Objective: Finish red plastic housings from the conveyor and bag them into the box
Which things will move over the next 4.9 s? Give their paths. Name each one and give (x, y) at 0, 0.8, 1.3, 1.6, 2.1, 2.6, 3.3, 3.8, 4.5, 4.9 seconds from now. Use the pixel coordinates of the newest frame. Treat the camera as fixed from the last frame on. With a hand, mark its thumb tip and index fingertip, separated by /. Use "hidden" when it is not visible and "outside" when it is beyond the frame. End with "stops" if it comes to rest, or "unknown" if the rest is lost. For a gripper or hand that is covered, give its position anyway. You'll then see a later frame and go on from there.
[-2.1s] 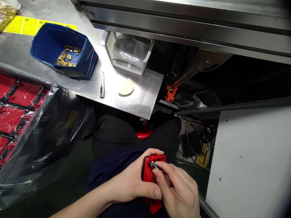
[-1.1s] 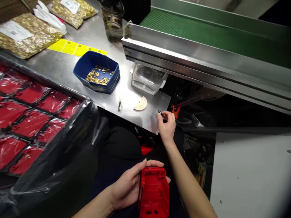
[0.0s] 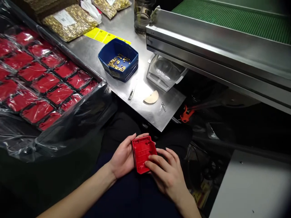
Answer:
red plastic housing with black rim: (145, 154) (158, 151) (137, 161) (126, 164) (127, 181) (133, 182) (134, 182) (133, 180) stops
beige half-round pad: (152, 97) (152, 97) (152, 97) (146, 96) (150, 172) (145, 188) (145, 187) (141, 182) (148, 184) (141, 186)
left hand: (138, 134)/(149, 135) (148, 137)/(151, 150) (135, 143)/(144, 142) (126, 141)/(135, 141) (130, 154)/(138, 156) (138, 152)/(143, 160) (140, 151)/(145, 162) stops
right hand: (151, 173)/(145, 165) (168, 141)/(161, 142) (157, 115)/(157, 117) (144, 95)/(154, 92) (151, 174)/(149, 170) (147, 192)/(151, 199) (148, 194)/(152, 202) (147, 190)/(151, 197) (149, 187)/(154, 193) (146, 188)/(151, 193)

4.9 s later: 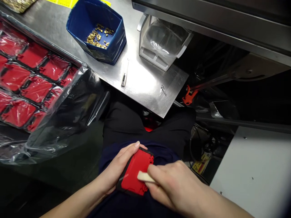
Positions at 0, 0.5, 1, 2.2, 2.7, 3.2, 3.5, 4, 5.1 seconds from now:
red plastic housing with black rim: (136, 172) (132, 172) (134, 169) (120, 143) (120, 139) (128, 145) (120, 141) (128, 130) (139, 133)
beige half-round pad: (146, 177) (150, 169) (142, 168) (143, 85) stops
orange air blow gun: (190, 96) (190, 96) (190, 96) (184, 98) (147, 146) (160, 142) (162, 131) (153, 143) (185, 95)
left hand: (141, 143)/(147, 152) (137, 141)/(145, 151) (138, 140)/(146, 149) (113, 127)/(122, 123) (118, 129)/(119, 122) (126, 155)/(132, 126) (114, 141)/(118, 118) (131, 139)/(126, 112) (133, 127)/(139, 115)
right hand: (150, 180)/(156, 184) (149, 177)/(155, 181) (147, 176)/(153, 179) (187, 99)/(183, 92) (154, 150)/(156, 147) (159, 147)/(167, 145) (160, 142)/(168, 140) (157, 147)/(160, 146) (190, 100)/(190, 90)

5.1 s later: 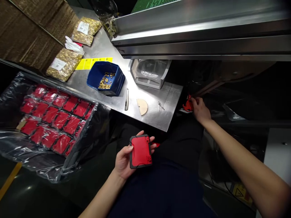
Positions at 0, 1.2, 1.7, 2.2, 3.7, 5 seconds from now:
red plastic housing with black rim: (140, 151) (158, 117) (158, 117) (158, 117) (158, 117) (166, 126)
small clear plastic bag: hidden (146, 73) (146, 69) (158, 119) (150, 142) (147, 147)
left hand: (133, 147)/(142, 133) (152, 74)/(151, 76) (152, 68)/(151, 70) (160, 133)/(163, 129) (142, 143)/(139, 145) (139, 144)/(133, 156)
right hand: (195, 108)/(191, 98) (169, 123)/(169, 128) (180, 136)/(176, 139) (153, 129)/(151, 123) (161, 144)/(164, 150) (167, 136)/(165, 133)

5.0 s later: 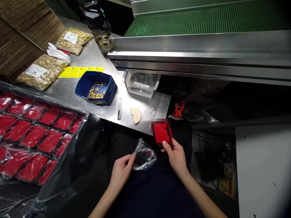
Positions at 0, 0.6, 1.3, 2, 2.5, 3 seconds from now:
red plastic housing with black rim: (162, 132) (159, 153) (154, 149) (150, 167) (147, 173) (144, 169)
small clear plastic bag: (144, 156) (151, 141) (152, 148) (152, 163) (146, 171) (147, 164)
left hand: (136, 154)/(130, 168) (145, 154)/(143, 160) (166, 165)/(166, 164) (144, 162)/(151, 146) (146, 170)/(157, 157) (143, 153)/(153, 150)
right hand: (163, 142)/(161, 139) (162, 162)/(164, 167) (159, 156)/(156, 157) (166, 159)/(164, 161) (155, 160)/(149, 158) (157, 149)/(158, 147)

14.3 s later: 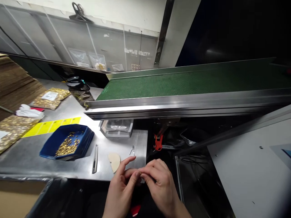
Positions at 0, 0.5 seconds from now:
right hand: (142, 173)/(138, 174) (140, 144)/(141, 156)

